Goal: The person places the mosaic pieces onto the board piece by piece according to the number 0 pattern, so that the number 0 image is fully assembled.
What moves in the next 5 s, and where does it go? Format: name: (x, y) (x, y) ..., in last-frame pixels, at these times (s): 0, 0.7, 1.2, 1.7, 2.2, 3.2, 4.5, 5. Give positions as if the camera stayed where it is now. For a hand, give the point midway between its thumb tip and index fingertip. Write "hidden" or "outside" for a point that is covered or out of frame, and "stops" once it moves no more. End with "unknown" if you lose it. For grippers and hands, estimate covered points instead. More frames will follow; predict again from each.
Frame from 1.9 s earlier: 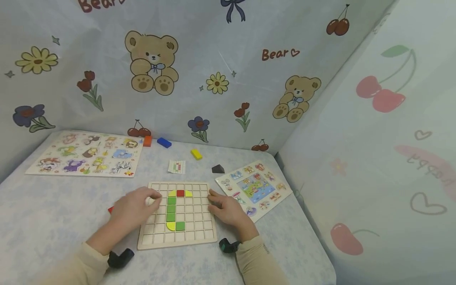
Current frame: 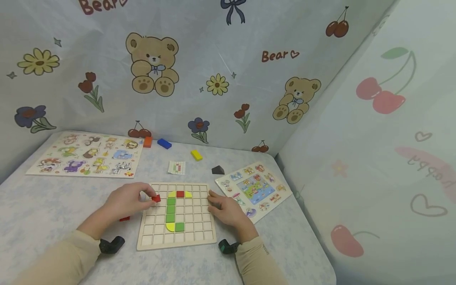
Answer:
red square mosaic tile: (156, 199) (187, 203) stops
red square mosaic tile: (113, 211) (113, 211) (113, 211) (114, 209) (115, 207) (138, 204) (189, 209) (189, 209)
left hand: (157, 203) (189, 206) (190, 205) (136, 202) (116, 211) (139, 207) (192, 214) (172, 211)

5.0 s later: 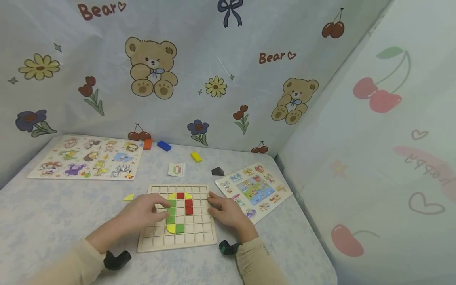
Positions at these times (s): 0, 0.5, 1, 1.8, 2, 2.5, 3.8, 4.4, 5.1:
red square mosaic tile: (125, 218) (125, 218) (125, 216) (155, 217) (170, 218) (189, 221) stops
left hand: (172, 212) (129, 215) (128, 218) (156, 220) (171, 222) (191, 224) (133, 199) (140, 201) (135, 199)

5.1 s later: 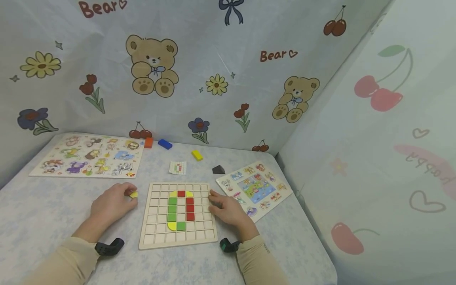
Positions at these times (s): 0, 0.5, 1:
yellow quarter-circle mosaic tile: (134, 195) (161, 201) (190, 225)
left hand: (136, 197) (162, 203) (192, 228)

